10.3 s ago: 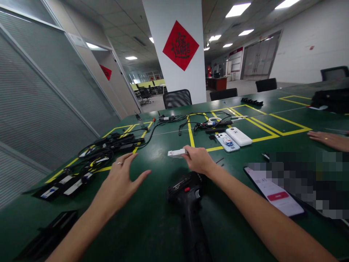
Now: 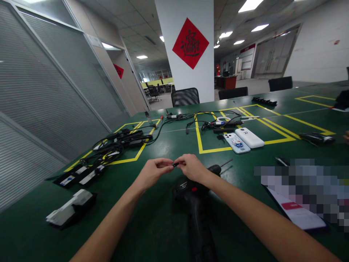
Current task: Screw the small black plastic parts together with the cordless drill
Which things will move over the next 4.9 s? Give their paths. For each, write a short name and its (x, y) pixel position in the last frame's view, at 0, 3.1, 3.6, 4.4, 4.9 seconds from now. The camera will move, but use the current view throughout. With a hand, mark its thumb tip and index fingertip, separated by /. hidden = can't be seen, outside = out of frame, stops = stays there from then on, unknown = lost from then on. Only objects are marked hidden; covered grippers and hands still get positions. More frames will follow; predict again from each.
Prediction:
white plastic part: (70, 206) hidden hidden (166, 159) (185, 158)
black plastic bracket: (78, 212) hidden hidden (169, 165) (190, 161)
right hand: (178, 166)/(172, 164) (177, 165)/(173, 159) (177, 166)/(173, 163) (182, 154)/(182, 152) (192, 153)/(190, 151)

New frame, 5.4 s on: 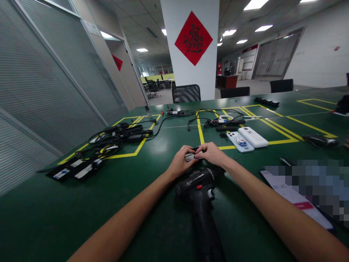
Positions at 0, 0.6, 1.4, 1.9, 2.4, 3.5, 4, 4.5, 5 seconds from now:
black cordless drill: (201, 201) (201, 201) (201, 201) (201, 201) (201, 201) (201, 189) (208, 192) (152, 175) (134, 174)
left hand: (197, 159)/(196, 153) (197, 161)/(198, 153) (198, 162)/(198, 153) (198, 162)/(198, 153) (196, 157)/(199, 155) (181, 147)/(180, 139) (148, 209)/(172, 182) (162, 173)/(170, 157) (152, 178)/(154, 156)
right hand: (196, 156)/(196, 154) (196, 155)/(193, 154) (197, 155)/(195, 155) (197, 155)/(194, 154) (196, 151)/(194, 149) (198, 225)/(203, 182) (209, 225)/(217, 180) (189, 166)/(181, 152) (191, 158)/(192, 147)

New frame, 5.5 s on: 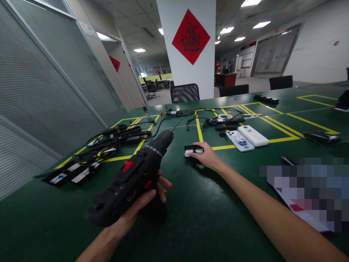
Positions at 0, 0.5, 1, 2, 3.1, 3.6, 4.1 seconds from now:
left hand: (156, 188)/(161, 171) (148, 184)/(160, 180) (148, 190)/(159, 187) (150, 190)/(159, 187) unknown

